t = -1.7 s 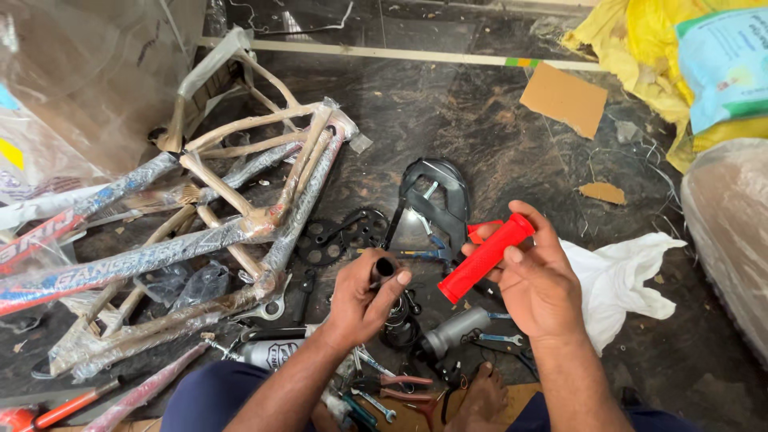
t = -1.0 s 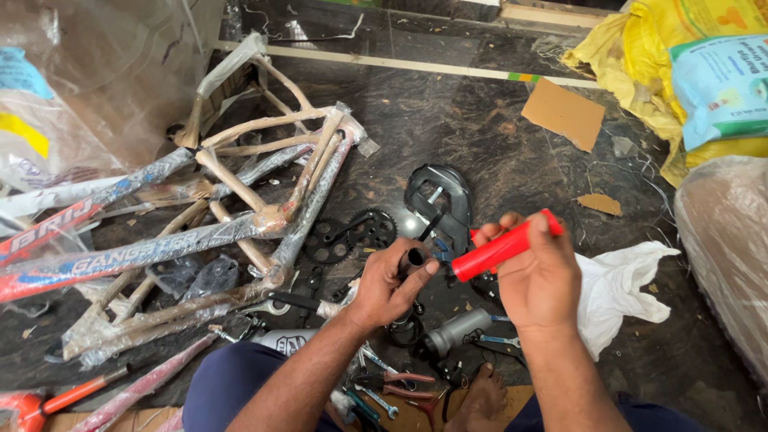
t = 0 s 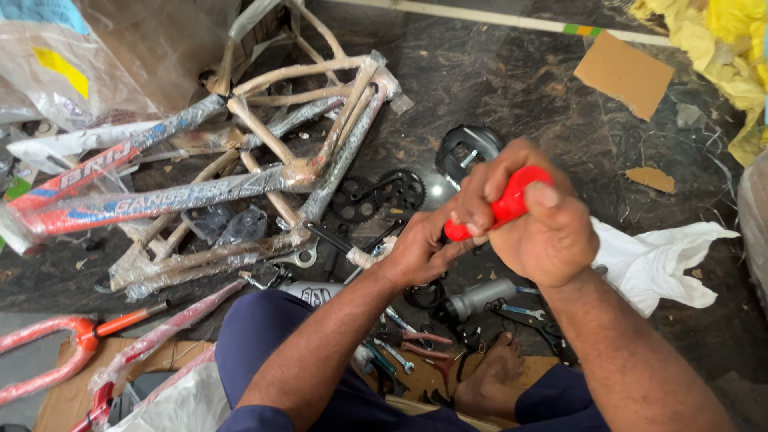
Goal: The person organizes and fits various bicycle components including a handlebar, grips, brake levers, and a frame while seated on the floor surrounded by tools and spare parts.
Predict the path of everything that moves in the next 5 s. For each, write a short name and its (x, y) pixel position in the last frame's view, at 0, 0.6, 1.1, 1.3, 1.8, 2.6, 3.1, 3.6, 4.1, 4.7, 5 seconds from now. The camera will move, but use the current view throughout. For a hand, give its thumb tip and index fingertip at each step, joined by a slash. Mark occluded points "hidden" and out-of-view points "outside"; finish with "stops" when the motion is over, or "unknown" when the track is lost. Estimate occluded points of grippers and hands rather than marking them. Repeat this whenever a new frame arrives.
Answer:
red rubber handlebar grip: (502, 204) (466, 222) (461, 228) (463, 206) (359, 170) (354, 208) (383, 165) (397, 170) (445, 235) (468, 224) (474, 204)
paper-wrapped black handlebar: (402, 246) (405, 246) (405, 250) (399, 246) (420, 285) (410, 311) (397, 241) (391, 220) (391, 244) (402, 254) (401, 247)
left hand: (478, 243)/(476, 222) (490, 241)/(471, 198) (488, 241)/(470, 197) (475, 235)/(460, 208) (368, 185)/(398, 198) (320, 139)/(348, 166) (421, 189)/(406, 202) (436, 187)/(417, 197) (484, 243)/(476, 221) (460, 247)/(447, 212) (449, 240)/(439, 216)
right hand: (544, 186)/(504, 199) (416, 158)/(432, 167) (408, 170)/(435, 185) (473, 135)/(457, 147) (408, 310)/(430, 283) (405, 337)/(406, 334) (421, 265)/(428, 240) (467, 243)/(465, 235) (370, 174)/(421, 199) (423, 149)/(440, 157) (514, 224)/(512, 223)

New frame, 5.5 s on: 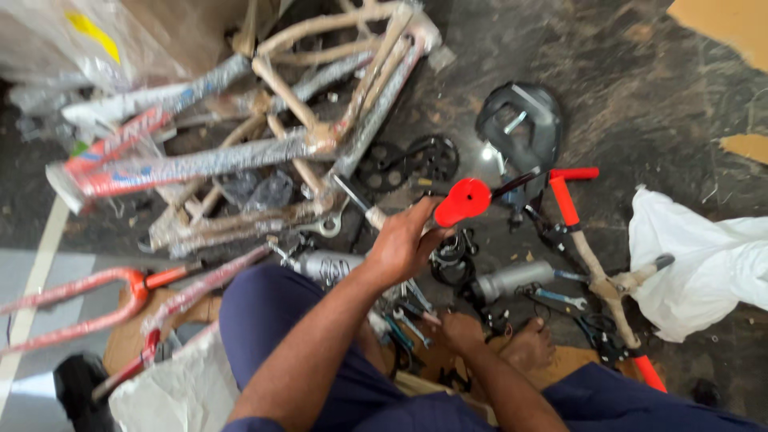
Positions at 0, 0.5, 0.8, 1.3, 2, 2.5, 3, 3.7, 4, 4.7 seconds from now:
red rubber handlebar grip: (462, 202) (464, 182) (467, 184) (475, 189) (476, 203) (478, 180) (472, 187) (463, 178) (454, 166) (318, 143)
paper-wrapped black handlebar: (406, 230) (416, 220) (416, 219) (413, 226) (418, 232) (414, 223) (412, 230) (405, 224) (401, 219) (457, 236)
pink-handled pliers: (430, 319) (537, 276) (511, 260) (554, 196) (532, 229) (648, 142) (629, 187) (677, 138) (522, 231) (454, 316)
left hand: (451, 233)/(444, 203) (458, 219)/(450, 198) (457, 224)/(451, 198) (455, 229)/(449, 205) (462, 233)/(451, 214) (453, 226)/(446, 202) (453, 226)/(446, 202) (448, 220)/(440, 200) (443, 214)/(432, 194) (406, 187)/(406, 184)
right hand: (429, 327)/(445, 319) (541, 309)/(520, 267) (517, 255)/(495, 242) (556, 248)/(533, 245) (582, 250)/(574, 195) (603, 243)/(620, 168) (614, 250)/(584, 195) (607, 210)/(658, 141) (542, 269)/(540, 219) (456, 297)/(462, 270)

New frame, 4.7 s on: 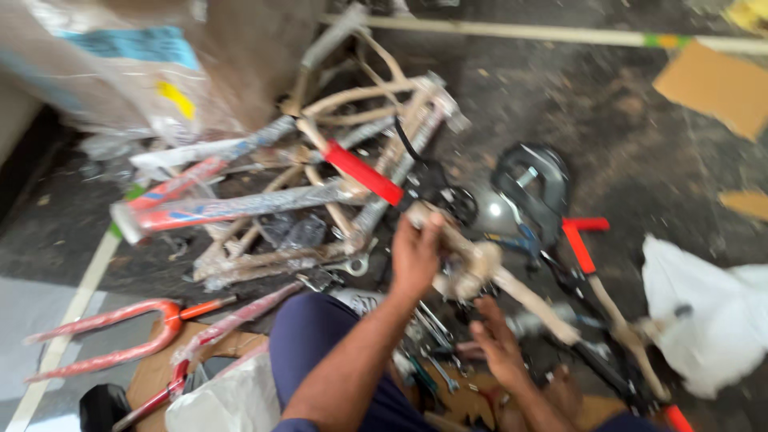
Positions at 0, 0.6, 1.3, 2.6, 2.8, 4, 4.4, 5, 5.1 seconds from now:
red rubber handlebar grip: (364, 173) (382, 200) hidden (473, 256) (460, 258) hidden hidden hidden hidden
paper-wrapped black handlebar: (482, 262) (508, 295) (534, 265) (457, 220) (457, 221) (487, 265) (486, 273) (477, 265) (473, 265)
black brake lever: hidden hidden hidden hidden hidden (640, 251) (598, 253) (545, 262) (549, 269)
left hand: (439, 215)/(437, 213) (436, 206)/(444, 214) (474, 250)/(453, 261) (465, 223)/(443, 231) (474, 223)/(451, 230) (527, 290)/(521, 270) (537, 301)/(542, 287) (517, 283)/(524, 272) (517, 287)/(526, 273)
right hand: (475, 326)/(480, 301) (484, 297)/(488, 293) (500, 275)/(520, 261) (508, 369)/(521, 362) (510, 369)/(516, 362) (596, 249)/(581, 268) (554, 261)/(555, 280) (506, 281)/(524, 281) (509, 285)/(519, 281)

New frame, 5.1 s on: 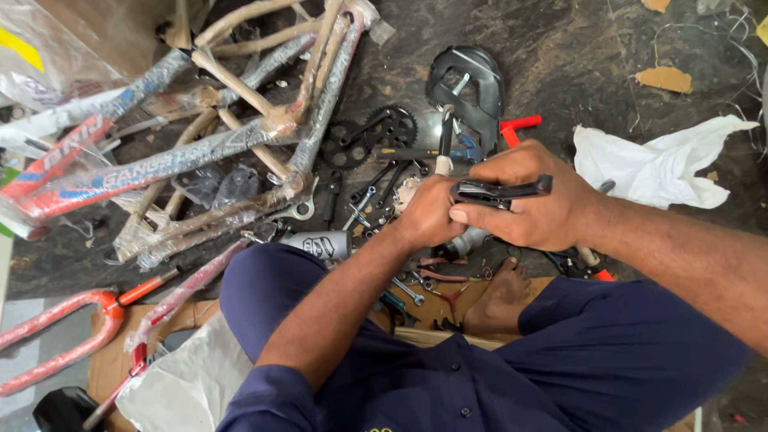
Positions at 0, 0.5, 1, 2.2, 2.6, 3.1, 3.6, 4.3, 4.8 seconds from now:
paper-wrapped black handlebar: (422, 198) (427, 189) (395, 168) (405, 158) (401, 159) (399, 161) (399, 166) (393, 162) (396, 158)
pink-handled pliers: (436, 269) (436, 269) (424, 272) (626, 98) (581, 55) (584, 50) (484, 142) (507, 132) (447, 176)
black brake lever: (498, 192) (468, 166) (396, 155) (422, 132) (415, 136) (418, 142) (421, 161) (405, 147) (404, 181)
left hand: (468, 212)/(475, 196) (474, 193)/(472, 183) (434, 166)/(426, 157) (446, 152)/(437, 140) (443, 155)/(430, 140) (443, 159)/(438, 150) (443, 166)/(422, 163) (422, 165)/(407, 162) (421, 171)/(419, 166)
right hand: (459, 217)/(469, 210) (482, 190)/(485, 154) (426, 287)/(429, 282) (608, 176)/(654, 100) (582, 136)/(625, 27) (570, 141)/(583, 53) (529, 161)/(496, 113) (500, 177)/(472, 135) (473, 193)/(457, 166)

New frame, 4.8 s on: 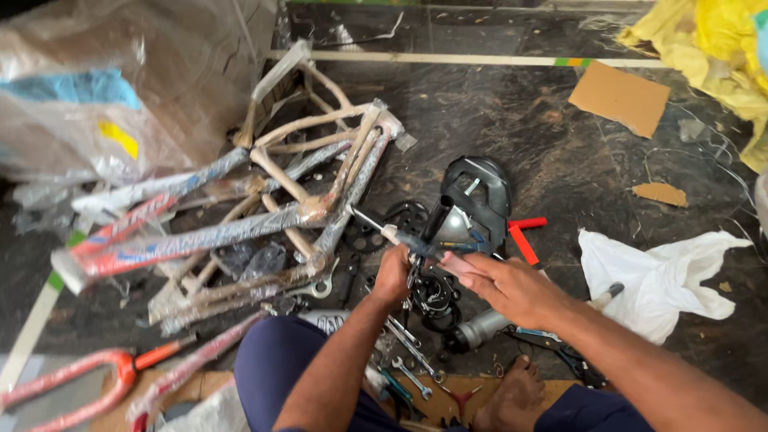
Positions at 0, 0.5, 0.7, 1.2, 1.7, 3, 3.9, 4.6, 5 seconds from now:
red rubber handlebar grip: hidden hidden (415, 285) (462, 261) (443, 252) hidden hidden hidden hidden
red rubber handlebar grip: (527, 223) (527, 223) (527, 223) (527, 223) (527, 223) (523, 220) (455, 199) (432, 208) (414, 230)
paper-wrapped black handlebar: (408, 246) (395, 237) (394, 241) (426, 243) (407, 244) (407, 253) (393, 243) (389, 241) (385, 246)
pink-handled pliers: (444, 258) (478, 278) (449, 334) (424, 365) stops
black brake lever: (414, 266) (394, 243) (375, 239) hidden hidden hidden hidden hidden hidden
left hand: (429, 258)/(428, 254) (386, 258)/(408, 228) (374, 245)/(396, 211) (442, 230)/(444, 243) (340, 190)/(364, 214) (465, 246)/(448, 243) (457, 244)/(446, 214) (449, 231)/(437, 219) (442, 239)/(447, 208)
right hand: (469, 276)/(456, 253) (487, 311)/(479, 279) (457, 361)/(459, 351) (427, 362)/(432, 361) (536, 267)/(543, 260) (589, 183)/(570, 179) (485, 85)/(458, 100) (355, 125)/(371, 124) (329, 158)/(357, 139)

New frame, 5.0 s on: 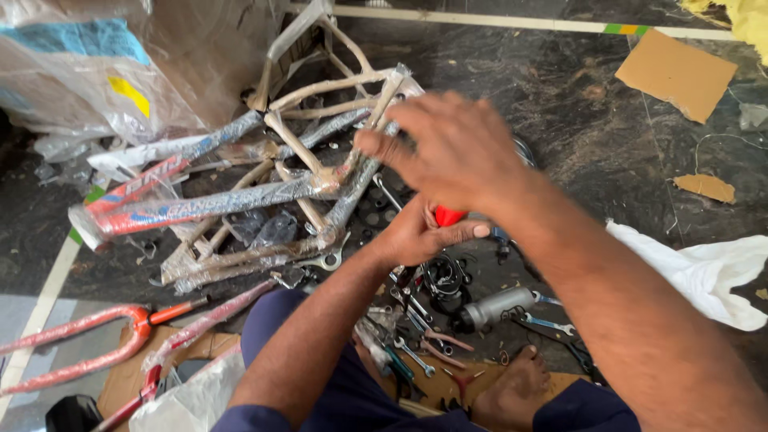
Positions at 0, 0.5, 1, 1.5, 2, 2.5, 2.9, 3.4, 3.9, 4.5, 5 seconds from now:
red rubber handlebar grip: hidden hidden hidden hidden hidden hidden (422, 266) (419, 277) (416, 289) (455, 352) (466, 388)
red rubber handlebar grip: (449, 215) (443, 220) (443, 227) (441, 225) (417, 189) (437, 151) (471, 162) (480, 181) (460, 153) (427, 141) (434, 145)
paper-wrapped black handlebar: (420, 234) (413, 238) (416, 236) (416, 235) (396, 224) (420, 199) (434, 212) (437, 226) (432, 221) (435, 255) (434, 264)
pink-handled pliers: (439, 346) (439, 346) (439, 346) (439, 346) (431, 341) (437, 340) (515, 260) (573, 139) (501, 283) hidden hidden
black brake lever: hidden hidden hidden hidden hidden (424, 207) (430, 207) (439, 223) (417, 201) (401, 197) (400, 197)
left hand: (483, 231)/(490, 197) (474, 237)/(479, 204) (477, 244)/(484, 220) (467, 243)/(475, 215) (425, 225)/(429, 221) (447, 231)/(415, 159) (452, 216)/(445, 183) (459, 228)/(441, 202) (445, 210)/(428, 189) (432, 199)/(418, 191) (430, 203)/(431, 195)
right hand: (371, 141)/(396, 115) (363, 152)/(385, 105) (373, 158)/(399, 110) (409, 157)/(420, 132) (432, 358)/(438, 332) (435, 353)/(445, 351) (509, 313)/(506, 273) (579, 186)/(588, 136) (490, 323)/(506, 287) (428, 293)/(459, 259) (426, 291)/(435, 266)

